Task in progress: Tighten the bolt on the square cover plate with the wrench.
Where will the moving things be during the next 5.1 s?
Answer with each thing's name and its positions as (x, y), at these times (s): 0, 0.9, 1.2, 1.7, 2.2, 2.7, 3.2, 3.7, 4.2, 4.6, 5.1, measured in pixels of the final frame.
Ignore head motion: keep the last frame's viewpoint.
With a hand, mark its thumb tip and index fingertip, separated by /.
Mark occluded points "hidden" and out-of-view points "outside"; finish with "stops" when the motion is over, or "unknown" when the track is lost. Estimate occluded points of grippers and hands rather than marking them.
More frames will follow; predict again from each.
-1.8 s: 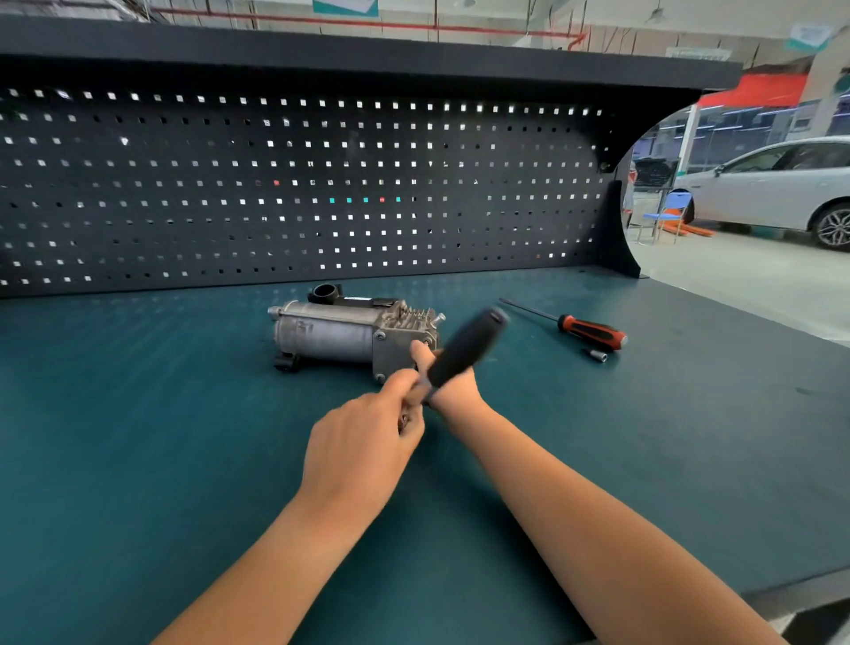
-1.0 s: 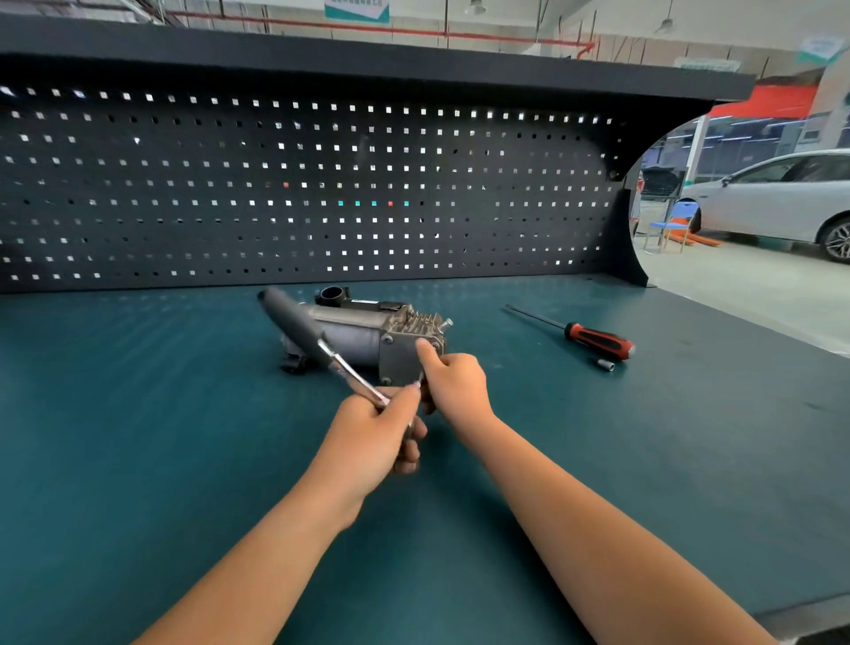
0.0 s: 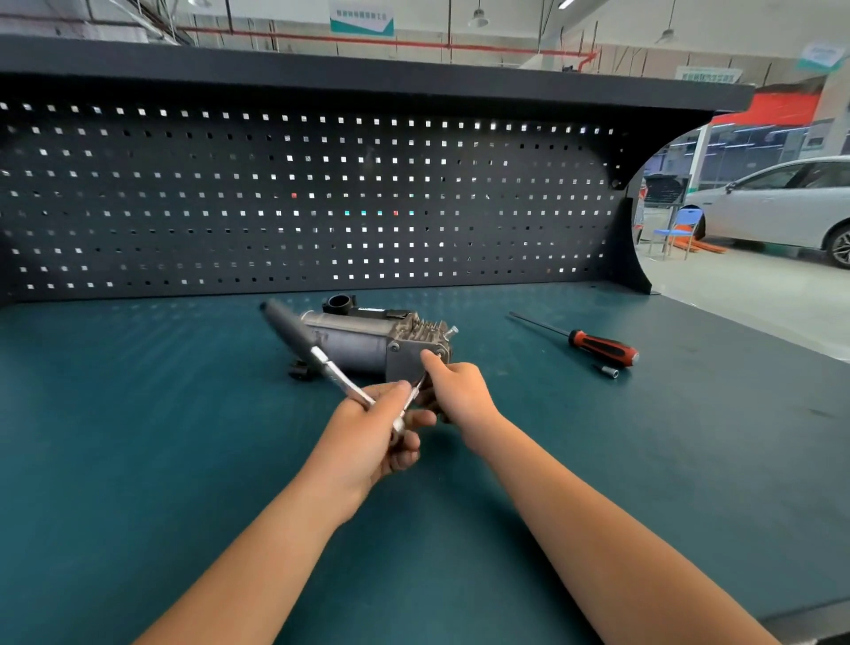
ratchet wrench with black handle and extension bar: (336, 375) (317, 410) (390, 364) (328, 389) (439, 425) (439, 416) (362, 370) (448, 433) (313, 393) (387, 374) (357, 377)
left hand: (408, 382)/(419, 387) (387, 381)/(405, 394) (409, 399)/(400, 354) (384, 372)/(418, 385) (423, 427)/(430, 378) (438, 413)/(434, 383) (411, 412)/(408, 380) (407, 410)/(438, 367) (374, 372)/(400, 387) (394, 413)/(421, 382) (408, 398)/(413, 376)
right hand: (423, 351)/(423, 389) (423, 352)/(415, 379) (425, 351)/(426, 388) (424, 357)/(417, 378) (428, 358)/(420, 385) (422, 357)/(430, 388) (421, 356)/(415, 383) (417, 356)/(431, 405) (418, 350)/(424, 388) (423, 351)/(422, 393) (469, 357)/(470, 361)

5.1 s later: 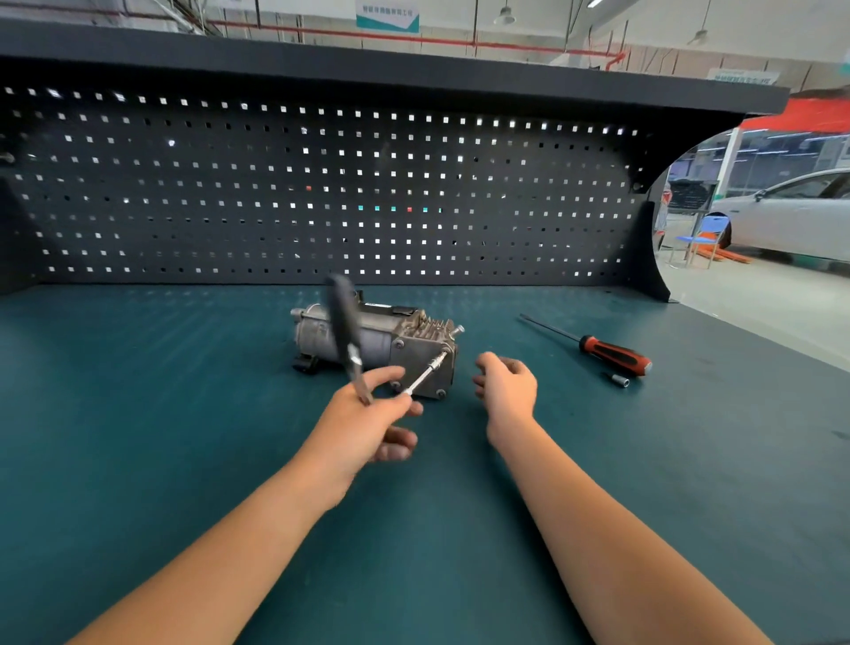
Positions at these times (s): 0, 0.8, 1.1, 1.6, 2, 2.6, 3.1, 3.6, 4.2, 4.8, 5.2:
ratchet wrench with black handle and extension bar: (357, 372) (372, 409) (286, 389) (431, 469) (403, 440) (389, 395) (371, 387) (355, 371) (382, 403) (328, 382) (320, 369)
left hand: (408, 397)/(414, 374) (365, 391)/(397, 383) (369, 405)/(371, 392) (391, 426)/(416, 402) (382, 400)/(405, 370) (398, 402)/(409, 369) (408, 390)/(412, 378) (398, 421)/(414, 392) (412, 416)/(410, 391) (420, 404)/(435, 352) (398, 414)/(430, 388)
right hand: (475, 358)/(475, 362) (434, 366)/(439, 365) (415, 366)/(426, 371) (411, 379)/(423, 374) (407, 347)/(426, 393) (413, 355)/(406, 384) (408, 357)/(407, 381) (417, 357)/(404, 383) (407, 360)/(404, 386) (416, 352)/(412, 377) (416, 350)/(400, 372)

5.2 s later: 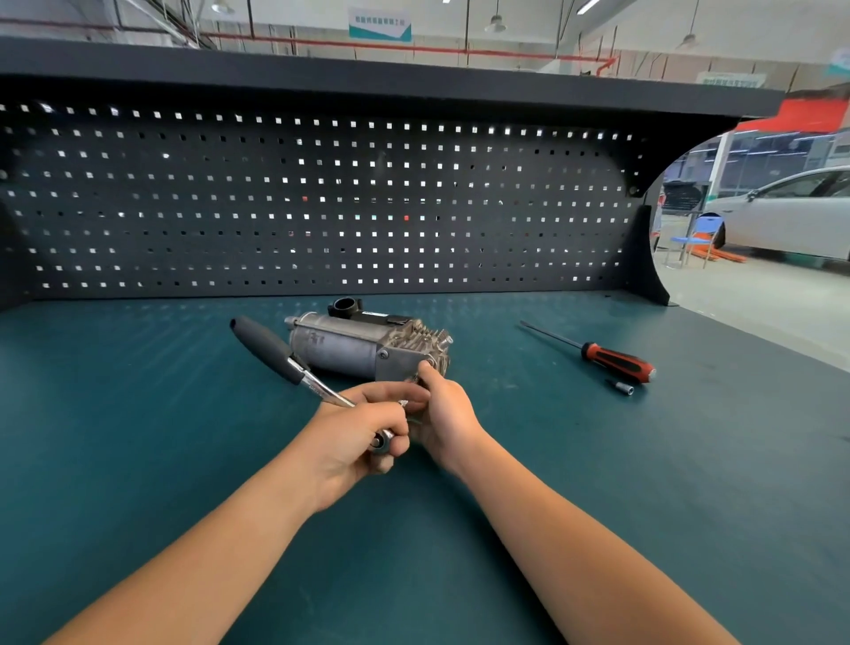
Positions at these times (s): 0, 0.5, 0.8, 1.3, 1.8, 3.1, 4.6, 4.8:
ratchet wrench with black handle and extension bar: (320, 388) (324, 383) (202, 367) (121, 364) (112, 368) (291, 375) (261, 448) (281, 442)
gray metal air compressor with square cover plate: (368, 346) (368, 346) (368, 346) (368, 346) (383, 335) (403, 354) stops
left hand: (401, 432)/(433, 405) (403, 430)/(430, 412) (293, 379)/(313, 361) (224, 362)/(233, 343) (223, 360)/(228, 342) (360, 421)/(397, 390) (168, 373)/(197, 387) (232, 347)/(225, 382)
right hand: (417, 364)/(402, 387) (418, 363)/(405, 389) (405, 371)/(432, 334) (479, 354)/(502, 297) (314, 347)/(338, 316) (404, 385)/(386, 395) (400, 373)/(384, 393) (405, 375)/(387, 388)

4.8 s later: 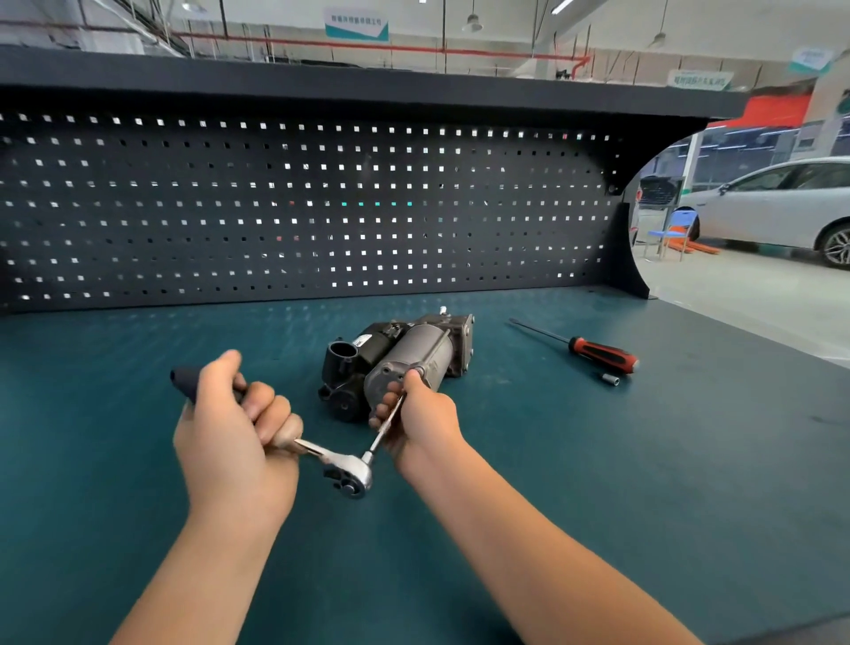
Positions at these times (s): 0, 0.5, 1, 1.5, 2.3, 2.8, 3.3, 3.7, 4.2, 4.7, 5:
ratchet wrench with black handle and extension bar: (292, 443) (328, 432) (286, 419) (273, 422) (261, 438) (257, 424) (264, 425) (262, 402) (207, 408) (232, 416) (237, 419)
left hand: (240, 354)/(237, 387) (296, 330)/(277, 366) (242, 334)/(227, 364) (229, 326)/(219, 364) (198, 356)/(213, 383) (223, 350)/(218, 370) (281, 367)/(329, 373) (279, 351)/(341, 372) (246, 444)/(274, 452) (263, 437)/(298, 442) (269, 442)/(299, 450)
right hand: (404, 375)/(388, 388) (416, 386)/(412, 387) (401, 386)/(417, 371) (404, 418)/(374, 342) (394, 416)/(369, 341) (408, 367)/(402, 409) (382, 366)/(369, 391) (395, 372)/(380, 395) (386, 412)/(382, 422) (410, 398)/(407, 411) (411, 399)/(408, 414)

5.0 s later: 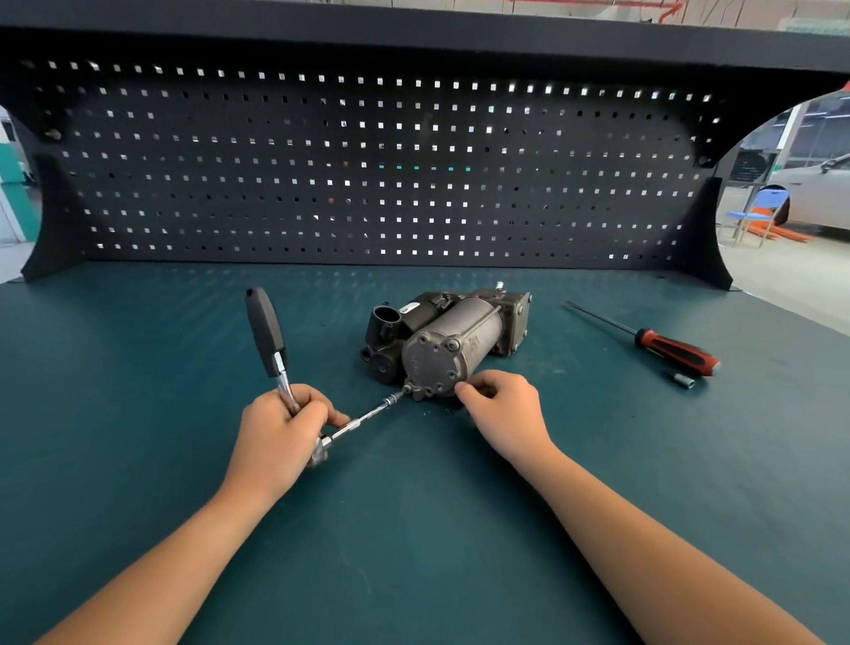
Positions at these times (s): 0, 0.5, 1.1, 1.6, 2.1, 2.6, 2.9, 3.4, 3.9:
ratchet wrench with black handle and extension bar: (286, 387) (297, 395) (293, 405) (264, 383) (323, 425) (281, 404) (293, 412) (329, 419) (269, 430)
left hand: (316, 413)/(345, 425) (313, 412)/(345, 424) (319, 427)/(349, 437) (287, 402)/(308, 392) (361, 414)/(377, 414) (295, 333)/(276, 319) (310, 308)/(311, 341) (368, 352)/(323, 396) (233, 331)/(235, 367)
right hand: (461, 382)/(456, 398) (460, 381)/(456, 396) (456, 384)/(452, 397) (432, 366)/(456, 310) (431, 340)/(450, 325) (420, 340)/(429, 313) (407, 346)/(418, 326) (410, 331)/(415, 325) (415, 330)/(418, 322)

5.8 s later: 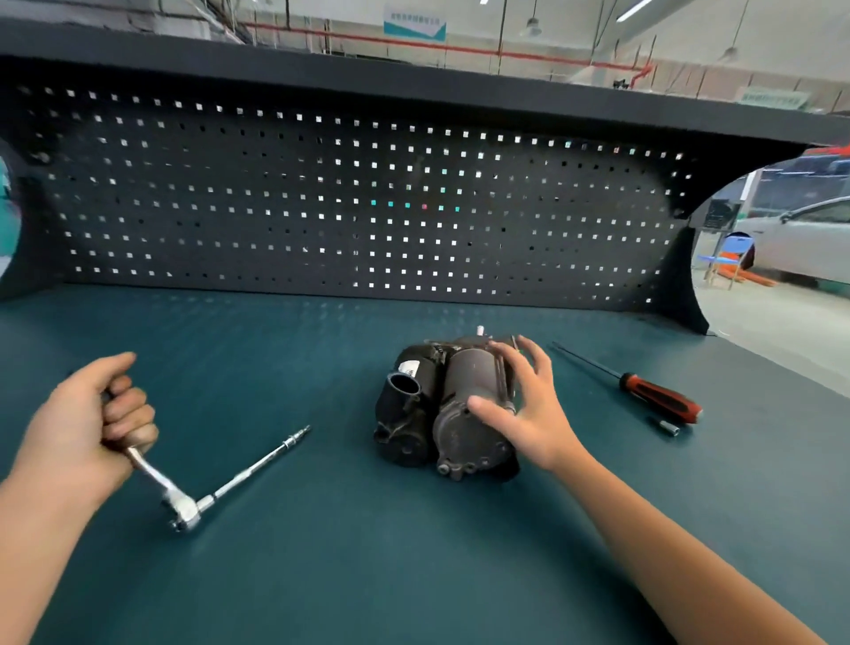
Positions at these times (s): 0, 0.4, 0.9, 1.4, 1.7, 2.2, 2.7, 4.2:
ratchet wrench with black handle and extension bar: (141, 461) (191, 459) (243, 447) (277, 443) (264, 439) (242, 480) (234, 524) (634, 376)
gray metal air compressor with square cover plate: (449, 402) (491, 392) (494, 391) (488, 391) (464, 400) (444, 403) (442, 402) (429, 363)
left hand: (117, 351)/(96, 392) (216, 361)/(191, 388) (290, 460)/(294, 467) (338, 424)/(355, 454) (306, 414)/(315, 448) (226, 487)/(241, 487) (213, 498)/(259, 485) (436, 369)/(417, 326)
right hand: (464, 402)/(479, 347) (545, 372)/(577, 353) (565, 364)/(558, 398) (565, 364)/(573, 415) (509, 376)/(541, 432) (472, 395)/(495, 419) (481, 433)/(493, 394) (648, 391)/(630, 410)

